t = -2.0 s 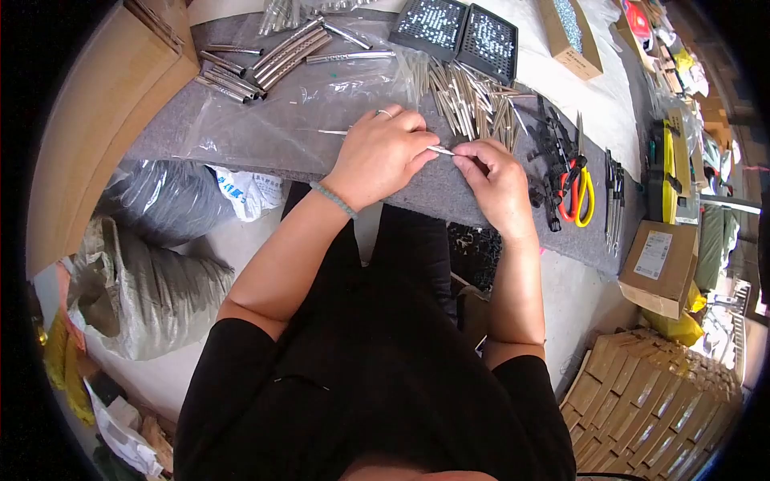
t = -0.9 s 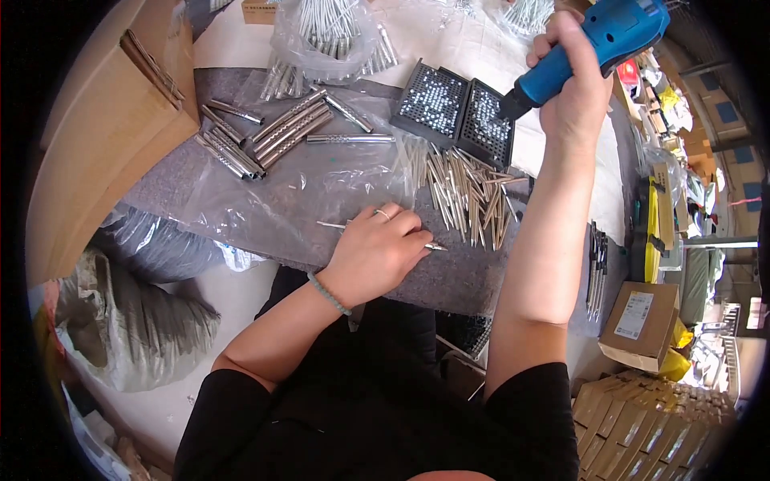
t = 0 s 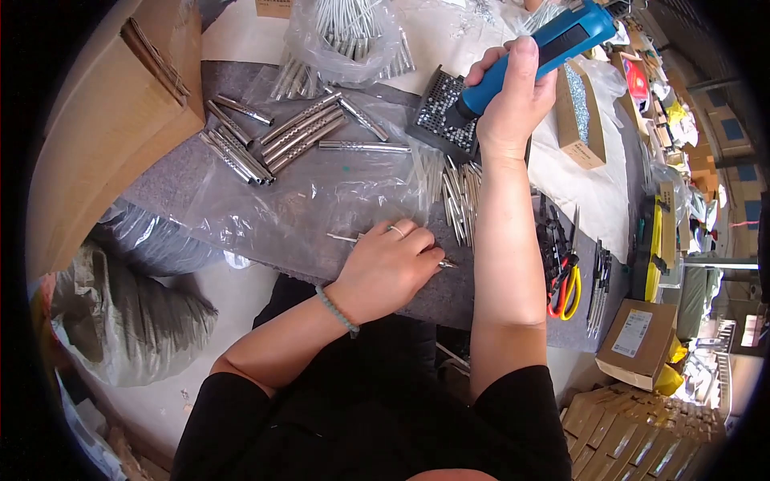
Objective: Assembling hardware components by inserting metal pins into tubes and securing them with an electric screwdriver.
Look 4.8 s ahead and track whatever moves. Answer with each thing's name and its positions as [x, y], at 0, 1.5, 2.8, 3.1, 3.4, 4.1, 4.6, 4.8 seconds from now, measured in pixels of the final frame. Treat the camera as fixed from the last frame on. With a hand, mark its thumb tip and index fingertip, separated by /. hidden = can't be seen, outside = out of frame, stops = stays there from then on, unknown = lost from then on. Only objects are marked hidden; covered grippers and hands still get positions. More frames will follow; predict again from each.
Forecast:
blue electric screwdriver: [535, 58] [519, 352] [532, 340] [621, 200] [601, 131] [600, 158] [531, 331] [528, 321]
left hand: [432, 272]/[435, 258] [431, 264]/[431, 252] [431, 261]/[431, 251] [429, 266]/[429, 256] [428, 266]/[431, 256] [428, 267]/[431, 257] [429, 257]/[436, 241] [427, 256]/[434, 240]
right hand: [522, 40]/[508, 49] [605, 227]/[542, 181] [579, 265]/[513, 186] [644, 170]/[605, 134] [602, 103]/[584, 101] [625, 124]/[592, 106] [617, 238]/[550, 181] [604, 236]/[540, 178]

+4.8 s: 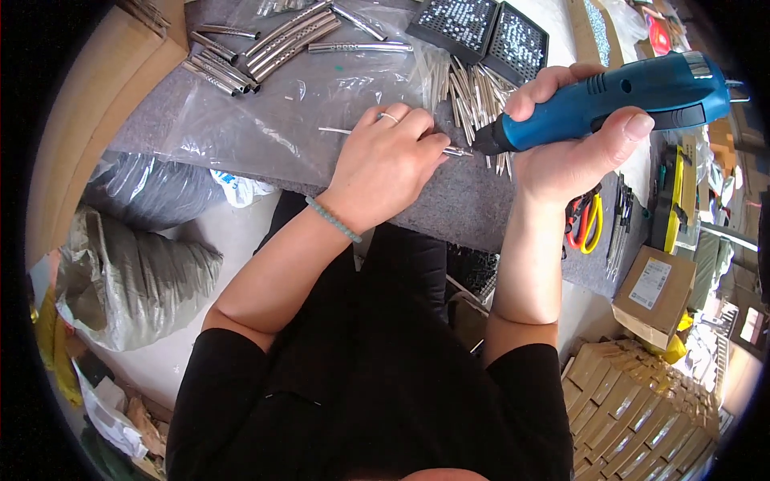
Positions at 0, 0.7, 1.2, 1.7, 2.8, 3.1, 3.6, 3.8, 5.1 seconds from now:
blue electric screwdriver: [602, 102] [595, 74] [603, 63] hidden hidden hidden hidden hidden hidden
steel tube with inserted pins: [411, 142] [412, 143] [413, 142] [408, 139] [386, 116] [424, 139] [435, 225] [429, 251] [439, 247]
black notched plastic bracket: hidden hidden hidden hidden [312, 97] [337, 125] [317, 145] [315, 158] [386, 194]
left hand: [434, 163]/[442, 145] [433, 163]/[439, 148] [436, 160]/[437, 147] [439, 161]/[446, 143] [269, 106]/[260, 107] [289, 116]/[286, 109] [331, 156]/[357, 144] [321, 161]/[360, 151] [413, 240]/[432, 211]
right hand: [645, 127]/[563, 67] [621, 125]/[537, 59] [624, 128]/[550, 47] unknown

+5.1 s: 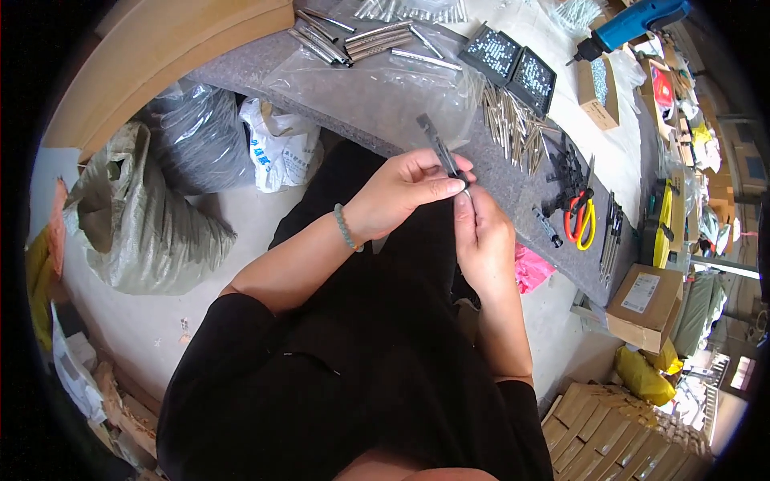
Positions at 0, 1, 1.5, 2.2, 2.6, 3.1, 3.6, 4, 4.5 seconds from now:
steel tube with inserted pins: [470, 201] [462, 186] [459, 181] [458, 178] [452, 189] [449, 187] [450, 186] [459, 188] [614, 242]
black notched plastic bracket: [440, 149] [435, 137] [431, 131] [428, 130] [428, 137] [412, 138] [415, 134] [422, 137] [613, 214]
left hand: [456, 184]/[469, 169] [441, 160]/[464, 161] [439, 157]/[461, 158] [441, 153]/[461, 155] [436, 167]/[453, 169] [428, 170]/[446, 165] [426, 160]/[449, 160] [436, 166]/[460, 169] [457, 202]/[471, 183]
right hand: [459, 202]/[463, 190] [458, 187]/[451, 177] [458, 182]/[448, 168] [452, 176]/[450, 170] [443, 187]/[434, 191] [439, 195]/[445, 174] [439, 197]/[451, 184] [445, 194]/[456, 176] [601, 247]/[610, 237]

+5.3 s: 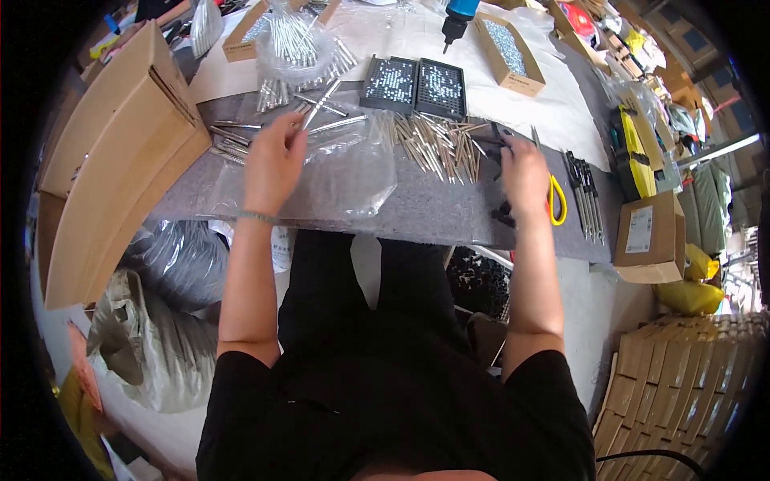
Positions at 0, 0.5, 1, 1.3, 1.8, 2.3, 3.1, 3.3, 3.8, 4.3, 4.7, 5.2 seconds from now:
perforated steel tube: [315, 109] [363, 177] [352, 179] [348, 177] [353, 180] [322, 184] [345, 183] [344, 184] [319, 160] [307, 144] [323, 152] [329, 155]
pair of thin metal rods: hidden hidden hidden hidden hidden [339, 89] [382, 165] [383, 164] [392, 198] [417, 179] [397, 181] [389, 179]
left hand: [299, 137]/[293, 126] [343, 162]/[351, 160] [337, 164]/[345, 165] [338, 164]/[346, 165] [336, 165]/[345, 167] [325, 157]/[335, 151] [360, 152]/[366, 146] [361, 151]/[366, 145] [294, 143]/[298, 131] [326, 145]/[330, 126] [345, 165]/[361, 143] [353, 169]/[369, 152]
right hand: [505, 149]/[505, 140] [421, 112]/[419, 98] [293, 78]/[305, 75] [283, 77]/[298, 73] [287, 52]/[298, 46] [355, 107]/[346, 112] [400, 180]/[400, 174] [402, 179]/[404, 171] [415, 217]/[416, 211] [440, 199]/[440, 194] [426, 201]/[428, 193] [416, 193]/[416, 188]

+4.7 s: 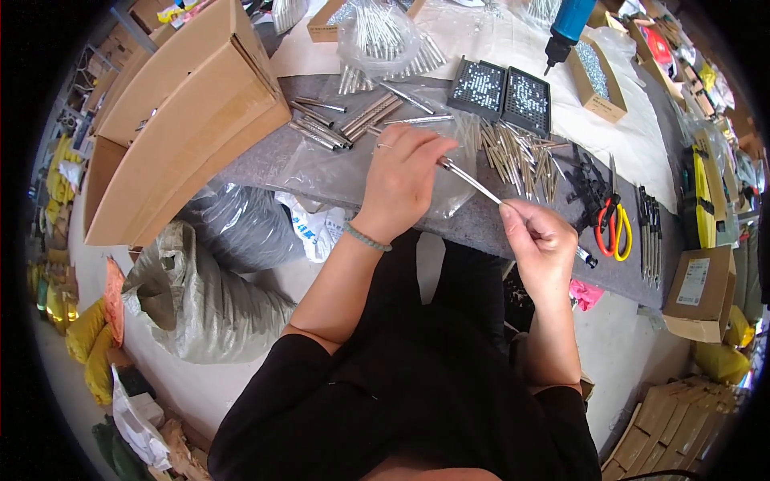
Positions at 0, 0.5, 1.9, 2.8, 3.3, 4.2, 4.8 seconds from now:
perforated steel tube: [411, 144] [415, 149] [433, 152] [457, 174] [464, 186] stops
pair of thin metal rods: [479, 186] [471, 183] [440, 157] [429, 155] [423, 150] [432, 161] [427, 158]
left hand: [430, 161]/[449, 142] [437, 167]/[456, 153] [440, 156]/[446, 150] [456, 172]/[465, 171] [395, 125]/[421, 115] [403, 134]/[444, 140] [465, 186]/[473, 172]
right hand: [505, 212]/[508, 205] [496, 202]/[496, 197] [470, 199]/[475, 176] [490, 210]/[498, 192] [477, 211]/[487, 201] [478, 216]/[485, 208] [472, 209]/[489, 185]

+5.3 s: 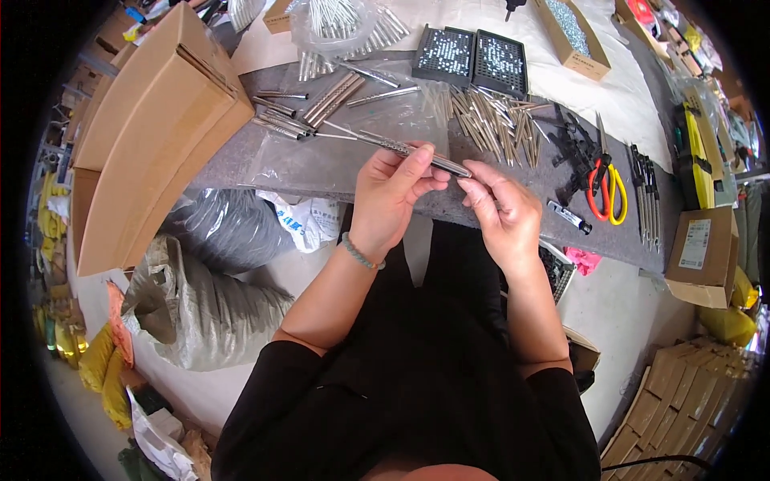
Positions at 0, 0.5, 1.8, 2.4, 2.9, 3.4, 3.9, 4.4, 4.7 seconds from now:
perforated steel tube: [415, 154] [411, 154] [425, 168] [427, 167] [426, 168] [425, 168] [429, 153] stops
pair of thin metal rods: [378, 142] [372, 145] [391, 161] [391, 162] [391, 162] [388, 161] [397, 147] stops
short metal pin: hidden hidden hidden hidden hidden hidden hidden [471, 126] [499, 156]
left hand: [419, 150]/[429, 144] [423, 150]/[428, 149] [447, 184]/[454, 167] [446, 184]/[456, 165] [445, 184]/[455, 166] [444, 186]/[453, 167] [452, 166]/[456, 154] stops
right hand: [464, 183]/[468, 163] [461, 182]/[468, 164] [467, 186]/[472, 172] [466, 185]/[472, 170] [466, 187]/[472, 171] [467, 188]/[472, 170] [470, 171]/[473, 157] [482, 136]/[495, 141] [516, 168]/[519, 167]

